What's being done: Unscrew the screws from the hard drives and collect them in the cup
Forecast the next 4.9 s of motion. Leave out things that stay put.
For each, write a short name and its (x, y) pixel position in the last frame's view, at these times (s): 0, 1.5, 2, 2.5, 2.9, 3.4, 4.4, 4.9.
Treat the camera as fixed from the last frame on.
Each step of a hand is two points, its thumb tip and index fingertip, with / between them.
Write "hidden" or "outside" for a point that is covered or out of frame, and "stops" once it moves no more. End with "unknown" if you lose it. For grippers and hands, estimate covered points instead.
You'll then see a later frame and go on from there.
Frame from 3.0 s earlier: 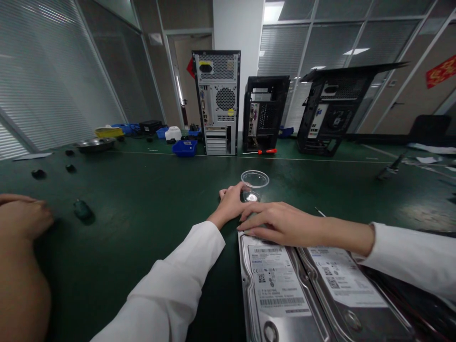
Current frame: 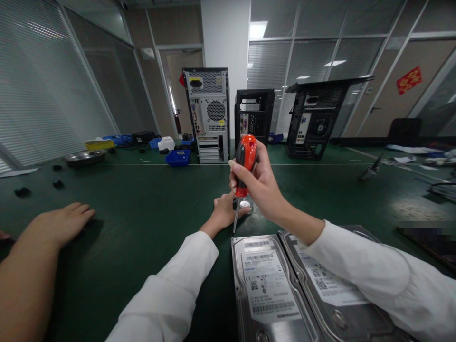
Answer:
red and black screwdriver: (243, 177) (234, 183) (235, 186) (233, 184) (239, 183) (238, 184) (233, 185) (232, 185)
right hand: (228, 165)/(242, 145) (236, 151)/(228, 139) (233, 145)/(218, 138) (231, 136)/(217, 148) (226, 145)/(225, 149) (227, 146)/(221, 153) (218, 148)/(217, 146) (225, 143)/(212, 140)

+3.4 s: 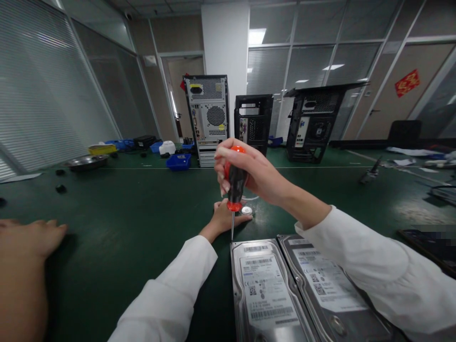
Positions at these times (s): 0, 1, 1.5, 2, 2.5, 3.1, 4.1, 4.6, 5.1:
right hand: (224, 155)/(219, 161) (215, 157)/(215, 154) (222, 152)/(211, 148) (225, 151)/(217, 150) (217, 158)/(209, 158) (222, 155)/(214, 150) (218, 163)/(219, 161) (224, 152)/(220, 157) (221, 156)/(221, 157)

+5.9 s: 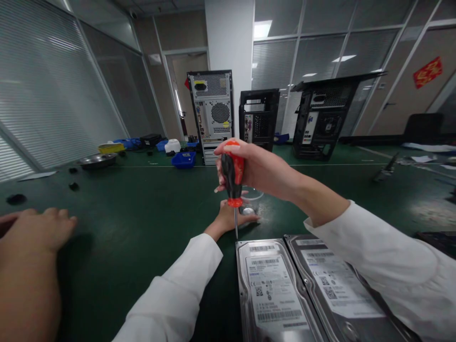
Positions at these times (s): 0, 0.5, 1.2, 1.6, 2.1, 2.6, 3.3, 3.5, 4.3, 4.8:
right hand: (220, 148)/(219, 155) (223, 151)/(221, 154) (220, 162)/(232, 154) (224, 158)/(219, 156) (222, 158)/(218, 156) (218, 161)/(217, 157) (222, 167)/(226, 154) (227, 149)/(214, 156) (219, 163)/(225, 157) (219, 160)/(218, 159)

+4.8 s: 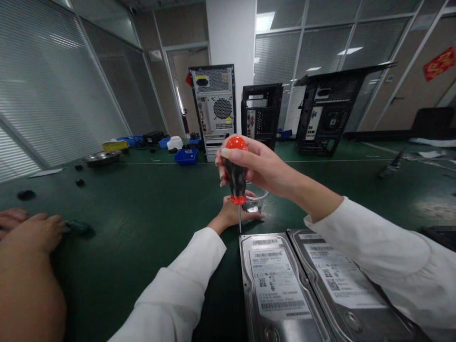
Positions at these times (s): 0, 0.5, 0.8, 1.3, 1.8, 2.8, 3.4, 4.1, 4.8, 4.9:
right hand: (225, 153)/(223, 152) (237, 129)/(226, 154) (228, 143)/(229, 158) (230, 139)/(234, 146) (230, 139)/(229, 142) (228, 146)/(221, 151) (234, 135)/(221, 148) (226, 151)/(234, 147) (233, 141)/(233, 147) (237, 135)/(222, 143)

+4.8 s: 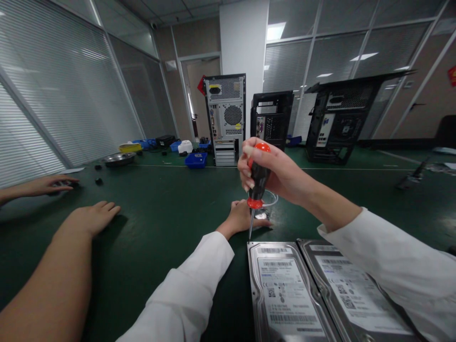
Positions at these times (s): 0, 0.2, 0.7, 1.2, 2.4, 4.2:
right hand: (248, 149)/(246, 154) (252, 143)/(236, 150) (241, 156)/(241, 156) (252, 143)/(237, 152) (242, 155)/(238, 158) (248, 147)/(242, 151)

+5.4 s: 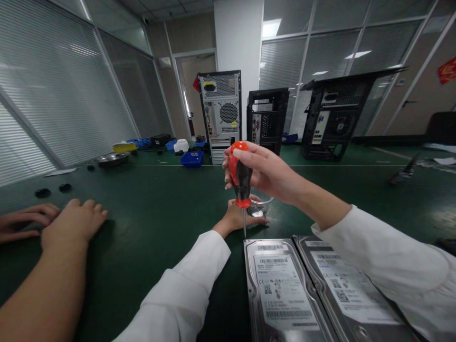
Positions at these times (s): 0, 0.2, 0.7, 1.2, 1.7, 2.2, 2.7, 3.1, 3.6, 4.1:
red and black screwdriver: (242, 188) (250, 185) (254, 189) (254, 189) (253, 189) (253, 189) (252, 188) (252, 188) (251, 186) (245, 189)
right hand: (236, 154)/(231, 155) (236, 161)/(237, 154) (240, 155)/(240, 151) (245, 150)/(241, 153) (246, 150)/(240, 156) (245, 145)/(240, 153) (244, 148)/(236, 151) (236, 160)/(239, 155) (236, 152)/(240, 151) (236, 155)/(230, 156)

